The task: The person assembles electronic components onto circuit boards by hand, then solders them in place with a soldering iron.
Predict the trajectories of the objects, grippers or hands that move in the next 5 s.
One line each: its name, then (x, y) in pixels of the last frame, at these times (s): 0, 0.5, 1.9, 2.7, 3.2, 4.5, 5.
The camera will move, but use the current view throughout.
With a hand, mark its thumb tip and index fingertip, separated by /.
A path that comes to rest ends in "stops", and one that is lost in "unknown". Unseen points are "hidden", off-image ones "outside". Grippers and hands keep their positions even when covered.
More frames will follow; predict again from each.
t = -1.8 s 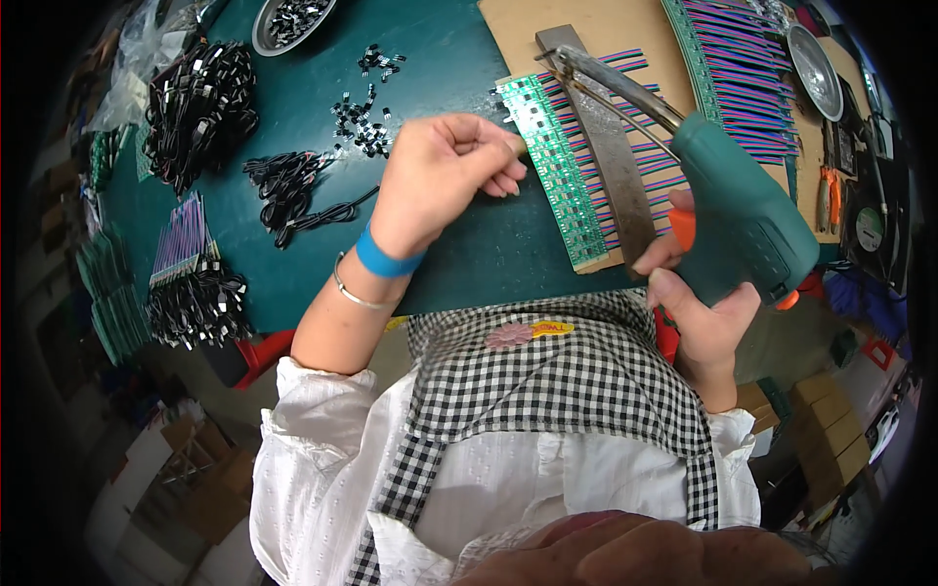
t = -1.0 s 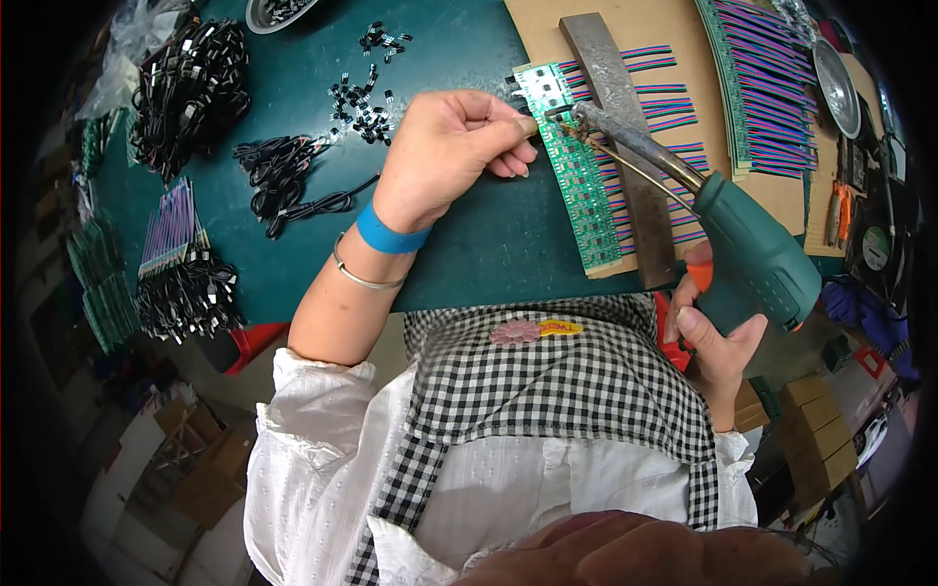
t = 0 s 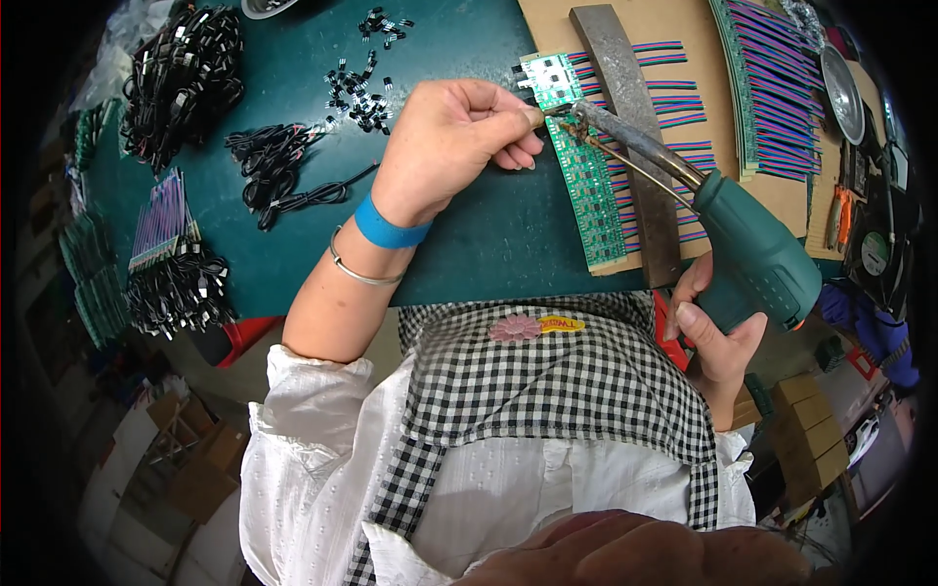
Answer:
green soldering gun with orange trigger: (733, 224) (781, 238) (760, 210) (739, 205) (784, 212) (736, 234) (731, 231)
small black electronic component: hidden hidden hidden (642, 303) (559, 154) hidden hidden
right hand: (680, 307)/(699, 252) (712, 319)/(725, 244) (699, 305)/(712, 220) (648, 297)/(689, 213) (711, 293)/(738, 218) (684, 315)/(702, 253) (679, 313)/(698, 251)

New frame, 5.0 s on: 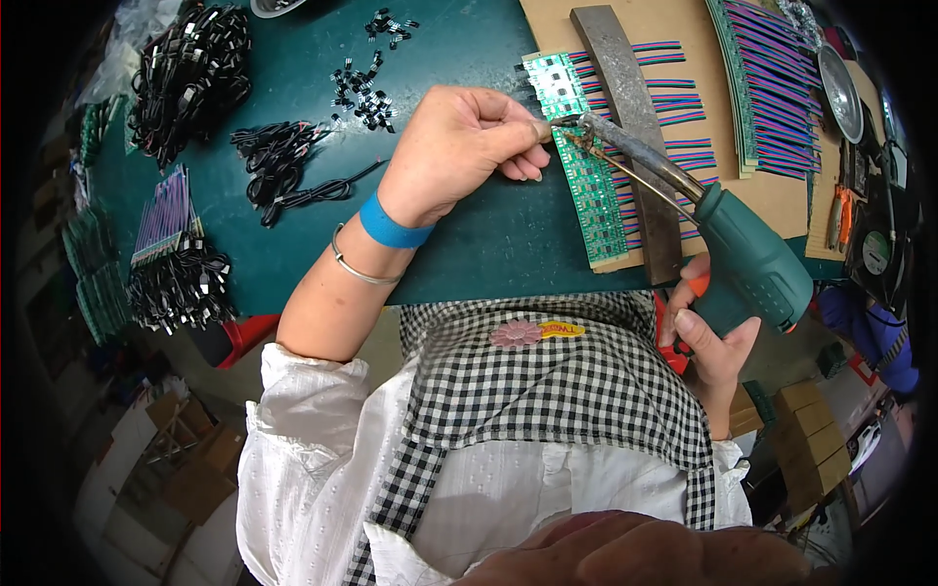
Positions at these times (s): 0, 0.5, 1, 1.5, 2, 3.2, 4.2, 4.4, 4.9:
green soldering gun with orange trigger: (731, 231) (734, 241) (770, 243) (781, 244) (778, 244) (728, 231) (773, 244) (766, 253) (747, 262)
right hand: (679, 314)/(698, 252) (678, 320)/(696, 275) (712, 325)/(723, 247) (720, 320)/(735, 242) (719, 325)/(732, 246) (648, 331)/(684, 237) (706, 316)/(730, 239) (699, 324)/(726, 250) (690, 329)/(712, 263)

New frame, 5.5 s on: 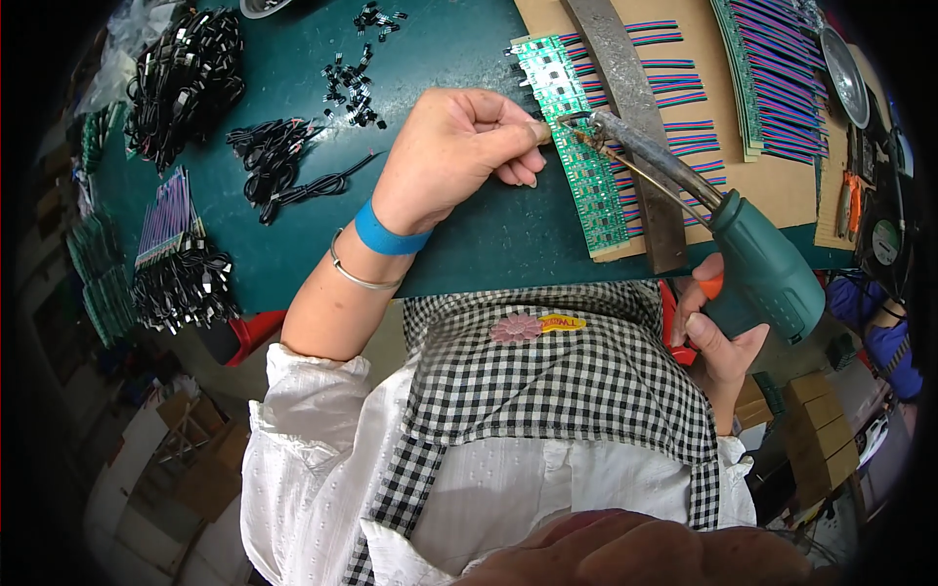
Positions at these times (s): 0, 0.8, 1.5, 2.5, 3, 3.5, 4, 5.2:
green soldering gun with orange trigger: (749, 242) (740, 237) (783, 244) (777, 232) (771, 224) (752, 216) (764, 209) (769, 271)
right hand: (690, 317)/(708, 256) (682, 314)/(702, 261) (723, 327)/(728, 250) (722, 320)/(732, 232) (714, 318)/(723, 229) (674, 322)/(710, 228) (672, 320)/(713, 222) (698, 329)/(719, 254)

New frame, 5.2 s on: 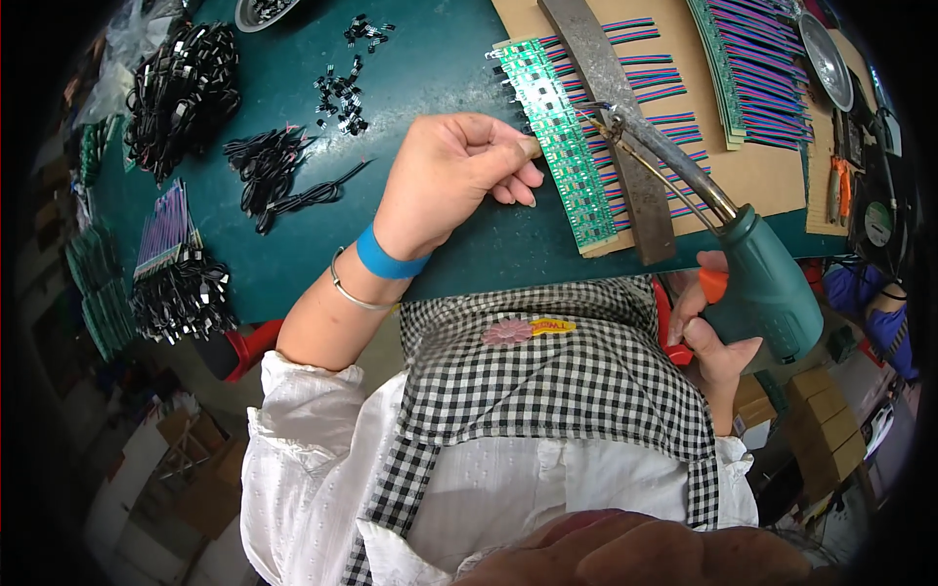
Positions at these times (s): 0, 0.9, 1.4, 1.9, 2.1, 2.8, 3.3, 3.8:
green soldering gun with orange trigger: (755, 258) (725, 250) (728, 257) (737, 246) (729, 242) (875, 232) (891, 170) hidden
left hand: (532, 143)/(537, 154) (532, 142)/(535, 155) (534, 141)/(537, 154) (534, 145)/(536, 158) (536, 140)/(540, 152) (520, 144)/(527, 156) (492, 140)/(499, 145) (353, 118)/(336, 122)
right hand: (686, 321)/(704, 246) (669, 323)/(682, 274) (671, 322)/(687, 287) (684, 318)/(694, 254) (678, 314)/(693, 252) (831, 287)/(834, 210) (859, 162)/(864, 151) (889, 240)/(906, 219)

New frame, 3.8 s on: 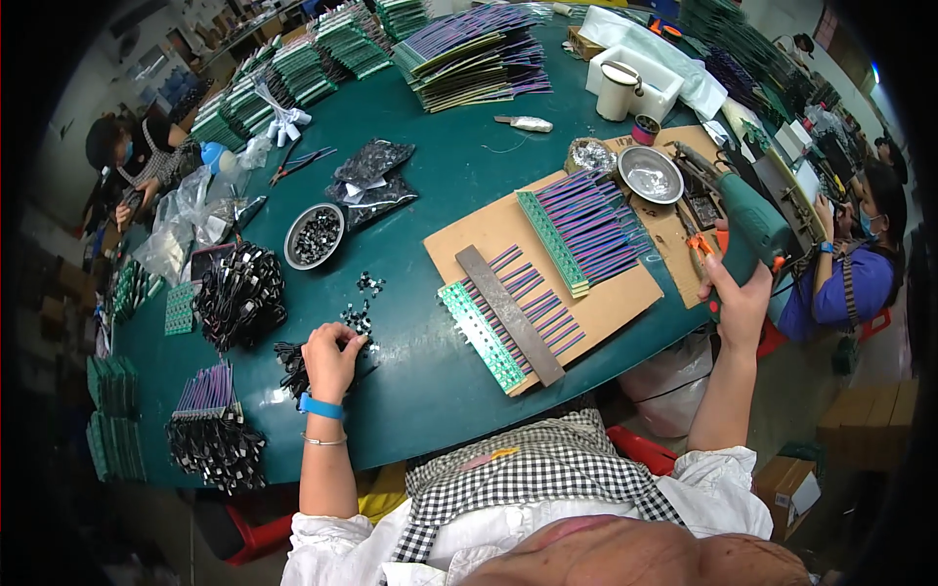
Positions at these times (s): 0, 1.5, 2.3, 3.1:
green soldering gun with orange trigger: (743, 209) (558, 306) (539, 342) (631, 354)
small black electronic component: hidden hidden (521, 399) (477, 352)
left hand: (362, 339)/(352, 341) (524, 394)/(519, 381) (512, 406)/(512, 403) (473, 351)/(476, 357)
right hand: (714, 255)/(725, 226) (527, 383)/(537, 324) (532, 400)/(534, 379) (614, 417)/(614, 369)

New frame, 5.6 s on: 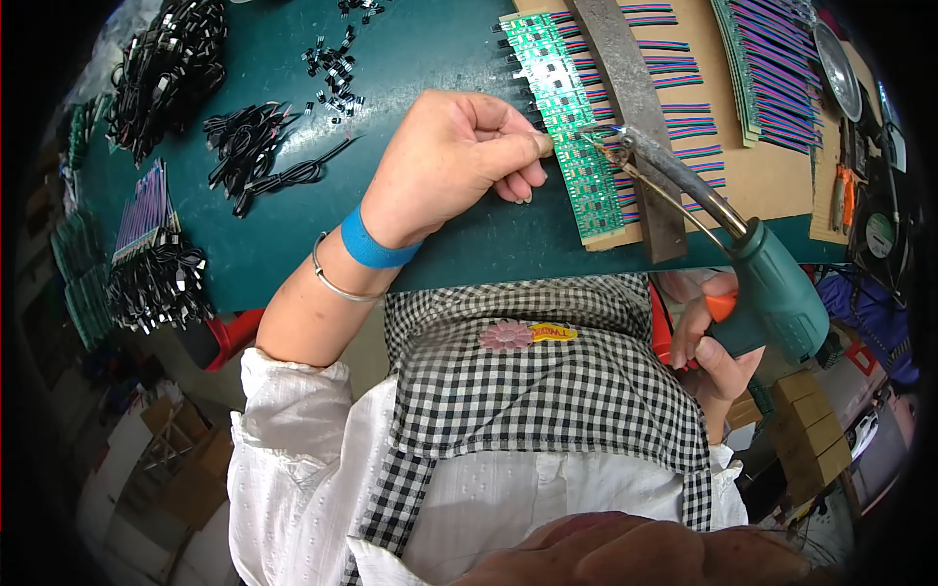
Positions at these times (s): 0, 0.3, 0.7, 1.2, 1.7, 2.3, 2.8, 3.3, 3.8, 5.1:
green soldering gun with orange trigger: (765, 268) (742, 262) (769, 260) (739, 267) (770, 265) (777, 253) (754, 243) (728, 207) (741, 213) (765, 291)
small black electronic component: (550, 144) (550, 145) (549, 143) (549, 142) (550, 141) (548, 121) hidden hidden hidden hidden
small black electronic component: hidden hidden hidden hidden hidden hidden hidden hidden (646, 317) (553, 163)
right hand: (703, 337)/(710, 282) (681, 331)/(695, 278) (708, 337)/(713, 261) (682, 336)/(693, 278) (718, 344)/(719, 264) (726, 336)/(730, 253) (701, 333)/(714, 255) (662, 315)/(681, 215) (649, 302)/(699, 216) (703, 357)/(716, 279)

